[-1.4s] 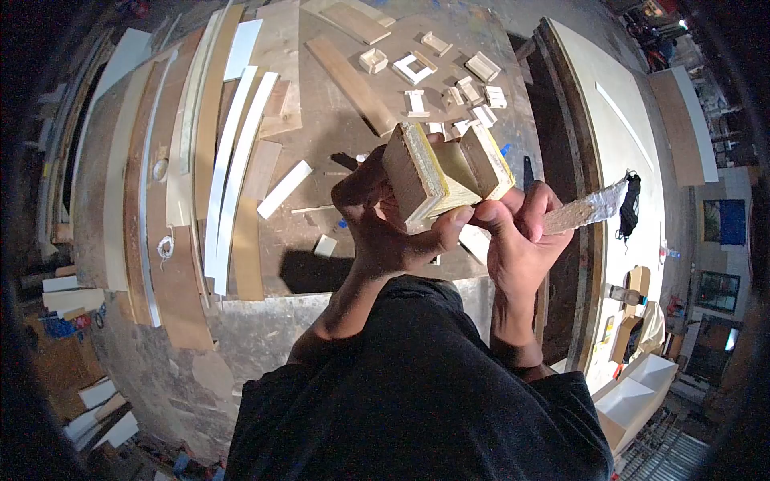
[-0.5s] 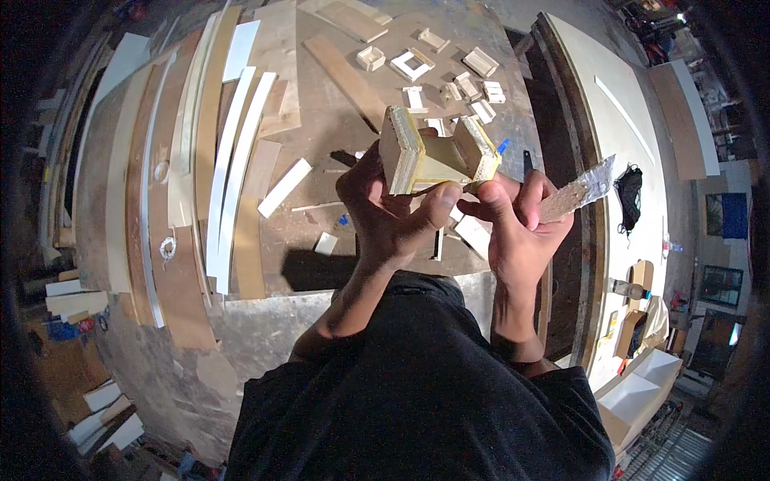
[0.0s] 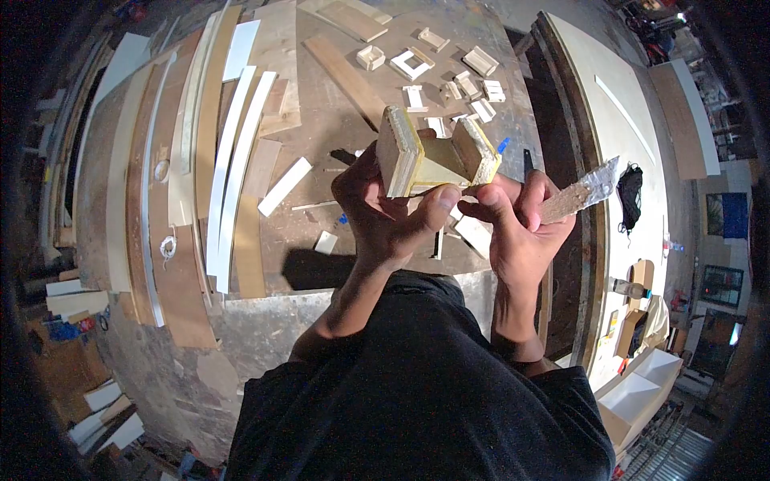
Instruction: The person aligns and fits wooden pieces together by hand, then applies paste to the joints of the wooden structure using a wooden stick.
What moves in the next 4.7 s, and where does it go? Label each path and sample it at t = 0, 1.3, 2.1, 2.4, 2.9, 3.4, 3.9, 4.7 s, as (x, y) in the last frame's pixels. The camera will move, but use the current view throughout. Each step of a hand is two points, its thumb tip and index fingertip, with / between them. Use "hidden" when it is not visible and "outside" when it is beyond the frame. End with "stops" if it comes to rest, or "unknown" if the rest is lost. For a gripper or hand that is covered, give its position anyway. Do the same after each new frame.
U-shaped plywood assembly: (438, 156) (439, 157) (422, 145) (431, 152) (435, 152) (447, 153) (470, 155) (482, 187)
flat wooden stick with white paste-coated tip: (579, 195) (571, 185) (550, 201) (543, 203) (546, 177) (532, 169) (552, 179) (563, 191)
left hand: (446, 188)/(426, 142) (455, 193)/(416, 141) (429, 165)/(416, 132) (453, 183)/(420, 137) (460, 188)/(415, 128) (469, 201)/(418, 122) (475, 199)/(442, 124) (493, 252)/(451, 134)
right hand: (486, 185)/(524, 219) (487, 184)/(526, 216) (459, 187)/(506, 205) (459, 187)/(501, 214) (458, 185)/(504, 207) (430, 211)/(492, 199) (447, 204)/(504, 198) (478, 249)/(514, 210)

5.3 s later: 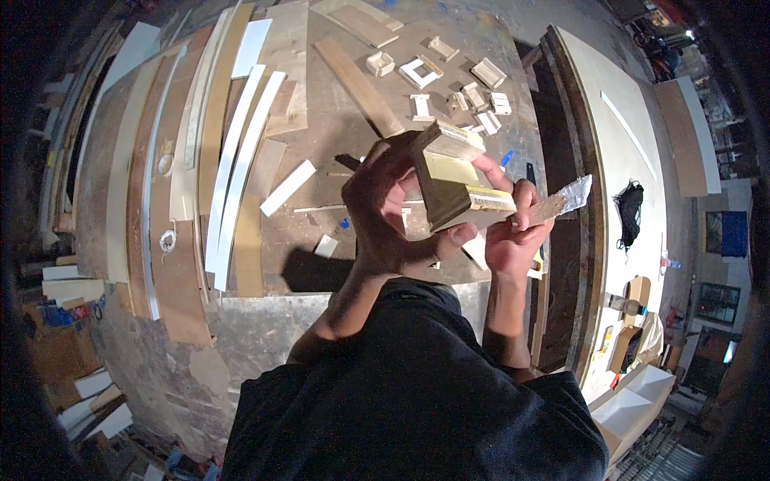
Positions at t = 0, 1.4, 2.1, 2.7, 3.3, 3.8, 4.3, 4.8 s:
U-shaped plywood assembly: (457, 178) (492, 232) (510, 250) (486, 263) (480, 244) (478, 221) (477, 217) (472, 214)
flat wooden stick with white paste-coated tip: (557, 203) (516, 214) (552, 217) (526, 228) (496, 216) (498, 195) (505, 187) (523, 155)
left hand: (471, 235)/(427, 133) (480, 257)/(485, 186) (502, 275)/(508, 211) (482, 292)/(477, 221) (477, 276)/(465, 204) (478, 254)/(462, 184) (478, 250)/(461, 178) (477, 252)/(452, 181)
right hand: (497, 252)/(522, 216) (532, 214)/(543, 218) (559, 219)/(564, 223) (539, 231)/(547, 236) (510, 218)/(527, 222) (510, 197)/(522, 201) (518, 187)/(525, 191) (533, 177)/(536, 189)

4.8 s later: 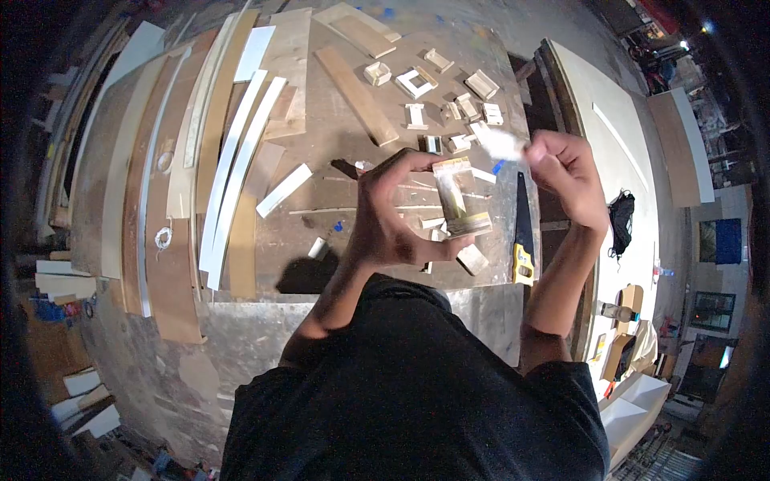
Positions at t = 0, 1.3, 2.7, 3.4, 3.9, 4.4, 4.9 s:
U-shaped plywood assembly: (461, 198) (456, 211) (438, 195) (446, 200) stops
flat wooden stick with white paste-coated tip: (508, 146) (489, 144) (498, 143) (481, 194) stops
left hand: (466, 235)/(442, 168) (452, 250)/(446, 168) (435, 239)/(428, 156) (438, 251)/(393, 150) (443, 254)/(398, 158) (442, 255)/(403, 151) (447, 247)/(434, 162)
right hand: (516, 165)/(521, 178) (465, 209)/(493, 180) (485, 175)/(496, 187) (485, 208)/(499, 201) (490, 214)/(511, 206) (493, 216)/(516, 212) (493, 215)/(519, 217)

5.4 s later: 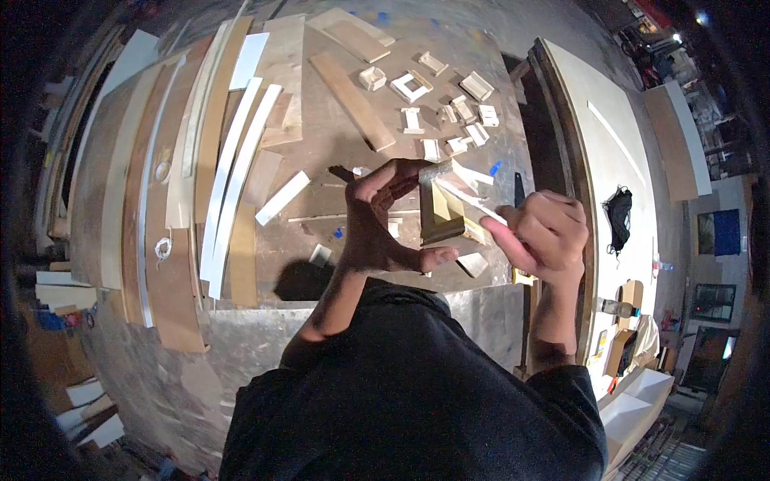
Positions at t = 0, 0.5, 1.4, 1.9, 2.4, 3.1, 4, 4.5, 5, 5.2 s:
U-shaped plywood assembly: (448, 207) (453, 204) (431, 206) (437, 212) (440, 210) (429, 202) (439, 222) (456, 231) (455, 223) (454, 224)
flat wooden stick with white paste-coated tip: (476, 203) (479, 204) (464, 204) (465, 205) (469, 204) (471, 205) (488, 215) (511, 214) (493, 227) (501, 223)
left hand: (446, 252)/(431, 166) (451, 246)/(432, 165) (432, 259)/(411, 165) (444, 252)/(421, 172) (447, 251)/(424, 169) (437, 245)/(410, 162) (446, 265)/(418, 174) (449, 261)/(444, 186) stops
right hand: (491, 220)/(516, 227) (495, 219)/(516, 223) (483, 222)/(503, 216) (480, 222)/(507, 225) (481, 222)/(506, 223) (486, 218)/(500, 213) (489, 233)/(505, 216) (512, 231)/(530, 212) (506, 232)/(520, 228) (507, 221)/(523, 229)

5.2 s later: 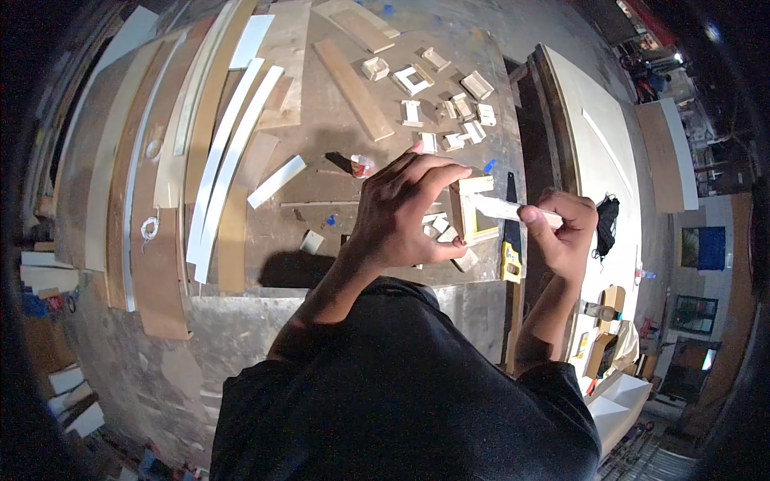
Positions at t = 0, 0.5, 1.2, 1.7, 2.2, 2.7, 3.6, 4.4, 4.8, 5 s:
U-shaped plywood assembly: (473, 210) (473, 194) (413, 154) (418, 160) (426, 172) (438, 183) (439, 179) (440, 186) (439, 193) (438, 202)
flat wooden stick with white paste-coated tip: (514, 213) (536, 179) (474, 191) (490, 209) (591, 185) (544, 158) (546, 164) (547, 160) (549, 163) (578, 176)
left hand: (454, 233)/(467, 173) (467, 229)/(460, 156) (365, 146)/(434, 133) (364, 159)/(452, 151) (377, 161)/(455, 148) (383, 166)/(472, 160) (385, 158)/(457, 153) (399, 165)/(457, 158) (395, 199)/(437, 162) (385, 216)/(414, 161)
right hand: (521, 212)/(533, 221) (550, 190)/(541, 198) (482, 202)/(487, 190) (508, 224)/(516, 210) (584, 209)/(545, 201) (451, 219)/(504, 184) (449, 215)/(497, 191) (473, 211)/(506, 185) (470, 226)/(508, 197) (570, 201)/(540, 198)

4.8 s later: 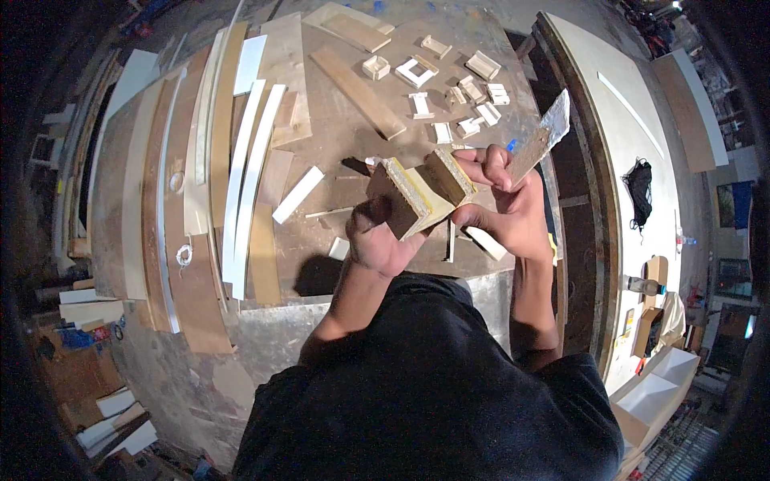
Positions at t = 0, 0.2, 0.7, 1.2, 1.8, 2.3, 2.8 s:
U-shaped plywood assembly: (421, 195) (422, 203) (440, 212) (441, 204) (435, 200) (419, 200) (421, 199)
flat wooden stick with white paste-coated tip: (538, 141) (573, 150) (498, 201) (497, 195) (457, 178) (432, 182) (483, 190)
left hand: (373, 209)/(421, 160) (364, 228)/(397, 163) (446, 262)/(400, 160) (457, 255)/(405, 157) (434, 254)/(380, 161) (422, 248)/(372, 162) (423, 229)/(382, 154)
right hand: (455, 226)/(499, 186) (563, 184)/(535, 182) (545, 222)/(558, 216) (549, 216)/(562, 203) (513, 202)/(515, 177) (488, 201)/(487, 173) (496, 195)/(493, 168)

